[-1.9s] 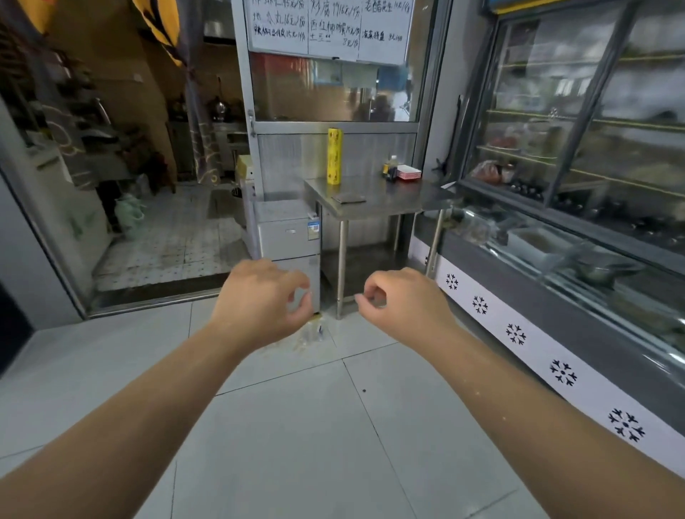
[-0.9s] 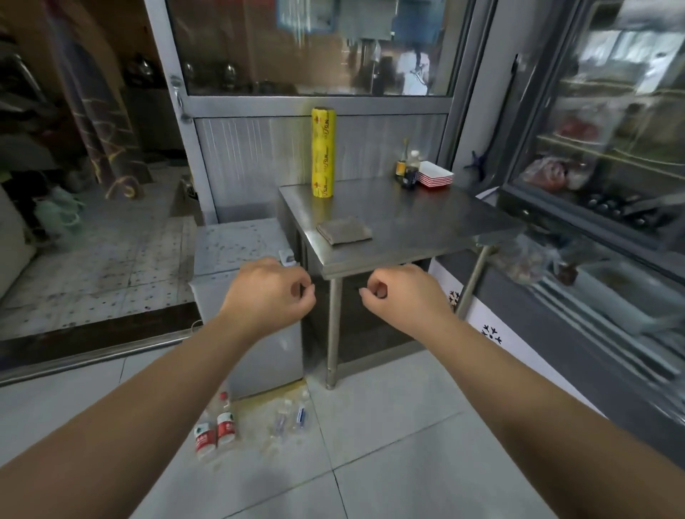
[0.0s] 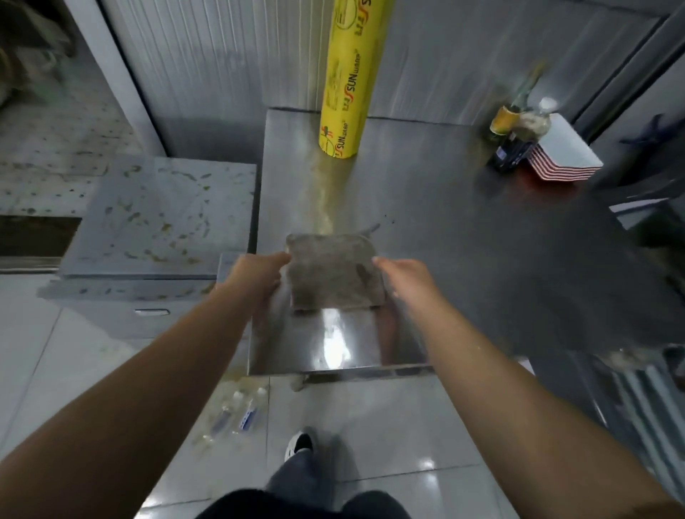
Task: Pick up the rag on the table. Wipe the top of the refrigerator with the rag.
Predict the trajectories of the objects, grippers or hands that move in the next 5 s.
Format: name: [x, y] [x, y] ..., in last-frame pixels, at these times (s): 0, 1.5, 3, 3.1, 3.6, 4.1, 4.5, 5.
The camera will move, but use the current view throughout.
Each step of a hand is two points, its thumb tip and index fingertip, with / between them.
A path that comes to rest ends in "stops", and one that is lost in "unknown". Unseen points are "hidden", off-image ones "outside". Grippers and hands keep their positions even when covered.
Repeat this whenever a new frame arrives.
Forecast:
gray-brown rag: [334, 272] [329, 289] outside outside outside outside outside [31, 180]
left hand: [293, 251]/[285, 273] [313, 272]/[310, 292] unknown
right hand: [371, 258]/[382, 277] [344, 307]/[334, 274] outside outside outside outside outside [34, 138]/[45, 163]

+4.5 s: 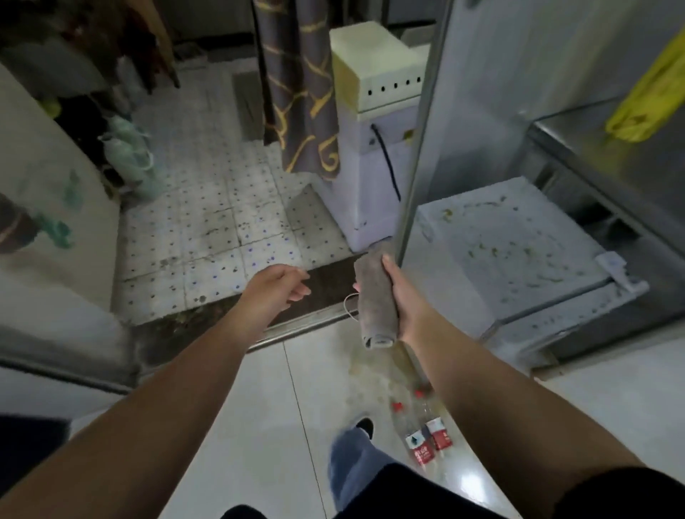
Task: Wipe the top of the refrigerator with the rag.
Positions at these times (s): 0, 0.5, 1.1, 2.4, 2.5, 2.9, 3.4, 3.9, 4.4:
gray-brown rag: [376, 299] [431, 242] [440, 212] [470, 204] [471, 202] [479, 201] [486, 199] [491, 190] [514, 190]
left hand: [304, 267]/[313, 277] [384, 190]/[386, 197] [421, 195]/[424, 201] [434, 188]/[435, 207] [434, 189]/[434, 207] [436, 190]/[431, 210] [448, 194]/[441, 205] [465, 185]/[458, 198] [475, 185]/[474, 181]
right hand: [380, 256]/[357, 273] [444, 206]/[429, 228] [439, 201]/[450, 203] [468, 200]/[474, 198] [469, 197]/[475, 194] [477, 202]/[487, 195] [483, 203]/[491, 197] [490, 186]/[492, 185] [512, 185]/[517, 186]

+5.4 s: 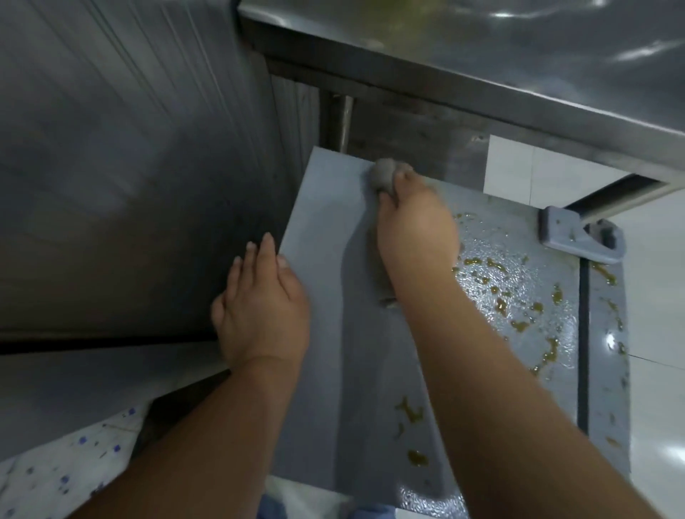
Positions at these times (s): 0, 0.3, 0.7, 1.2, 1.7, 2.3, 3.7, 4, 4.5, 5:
gray-brown rag: [390, 203] [355, 192] [338, 217] [353, 206] [355, 252] [332, 356] [419, 413] [488, 443] [500, 434] [515, 448]
left hand: [281, 263]/[262, 229] [289, 263]/[273, 222] [279, 256]/[267, 222] [278, 257]/[263, 222] [272, 276]/[266, 238] [266, 375]/[263, 313] [362, 379]/[359, 327] [434, 448]/[406, 360] [415, 425]/[397, 360] [420, 435]/[400, 358]
right hand: [394, 188]/[397, 175] [357, 179]/[356, 168] [335, 216]/[331, 190] [350, 200]/[353, 178] [358, 256]/[361, 240] [321, 364]/[322, 323] [414, 417]/[416, 363] [493, 439]/[492, 388] [499, 429]/[504, 380] [515, 446]/[515, 402]

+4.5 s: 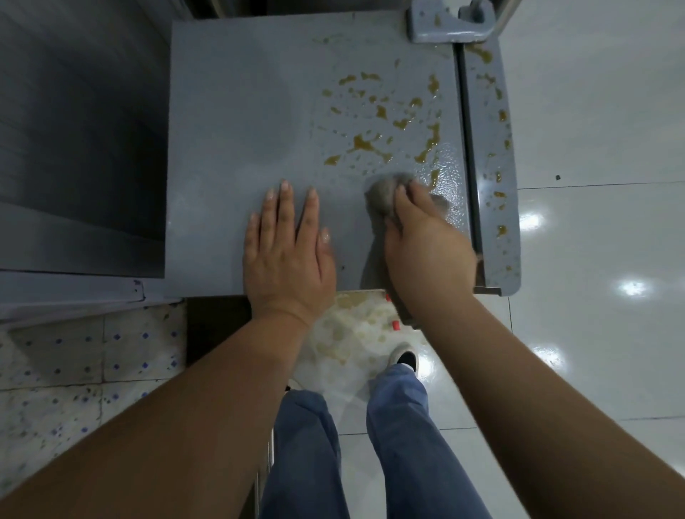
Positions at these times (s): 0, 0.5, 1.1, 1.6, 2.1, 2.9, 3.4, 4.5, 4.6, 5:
gray-brown rag: [402, 219] [417, 226] [326, 204] [315, 182] [307, 175] [433, 160] [434, 145] [321, 110] [325, 138] [338, 99]
left hand: [320, 227]/[302, 189] [318, 227]/[298, 181] [260, 147]/[240, 108] [267, 153]/[249, 112] [264, 158]/[252, 118] [295, 162]/[273, 123] [289, 130]/[259, 91] [275, 114]/[256, 98] [275, 112]/[257, 98] [281, 117]/[260, 96]
right hand: [396, 212]/[398, 175] [412, 221]/[412, 191] [310, 206]/[309, 167] [299, 180]/[298, 148] [295, 174]/[284, 140] [436, 153]/[435, 134] [438, 135]/[438, 116] [317, 108]/[306, 81] [317, 138]/[301, 110] [337, 93]/[331, 70]

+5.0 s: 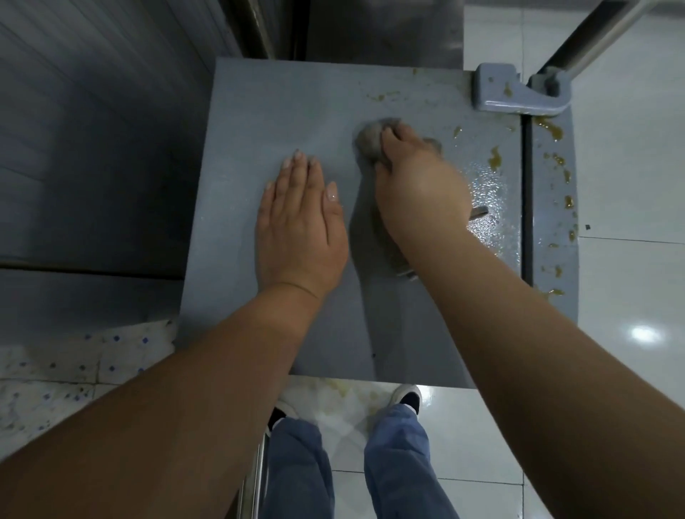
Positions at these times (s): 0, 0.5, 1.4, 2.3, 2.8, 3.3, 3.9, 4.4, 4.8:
gray-brown rag: [387, 161] [443, 167] [381, 91] [486, 136] [426, 166] [396, 291] [294, 343] [458, 422] outside
left hand: [328, 189]/[304, 150] [335, 133]/[304, 92] [337, 141]/[309, 94] [332, 134]/[307, 90] [320, 126]/[303, 94] [266, 255]/[245, 204] [193, 350]/[185, 302] [343, 418]/[322, 353] outside
right hand: [388, 157]/[383, 129] [444, 154]/[442, 128] [374, 87]/[371, 59] [497, 127]/[493, 113] [435, 158]/[421, 135] [387, 288]/[381, 242] [285, 337]/[274, 292] [459, 384]/[450, 338] outside

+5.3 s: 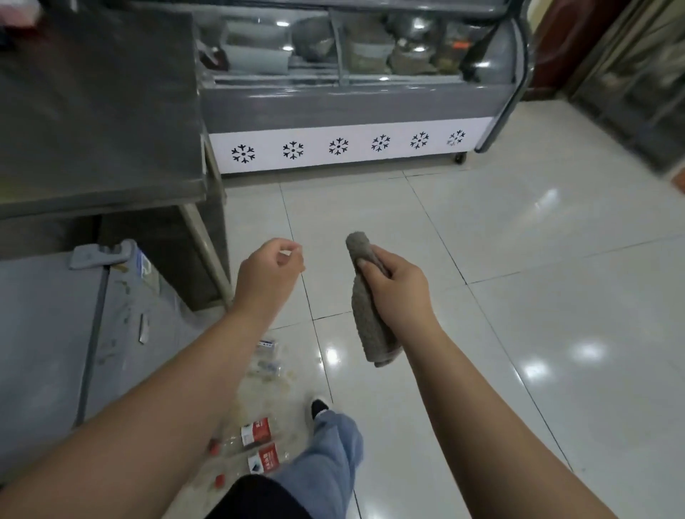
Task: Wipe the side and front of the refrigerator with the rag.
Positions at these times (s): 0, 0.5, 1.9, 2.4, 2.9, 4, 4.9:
gray-brown rag: [370, 301] [272, 195] [119, 261] [154, 273] [160, 284] [139, 350] [108, 370]
left hand: [298, 245]/[305, 248] [182, 184]/[185, 186] [74, 302]/[75, 303] [72, 380]/[57, 378] [91, 431]/[83, 419] [96, 431]/[88, 433] [92, 431]/[90, 423]
right hand: [362, 259]/[351, 245] [239, 173]/[223, 169] [80, 261]/[56, 265] [127, 270]/[108, 266] [136, 282]/[116, 279] [102, 357]/[78, 365] [89, 386]/[58, 390]

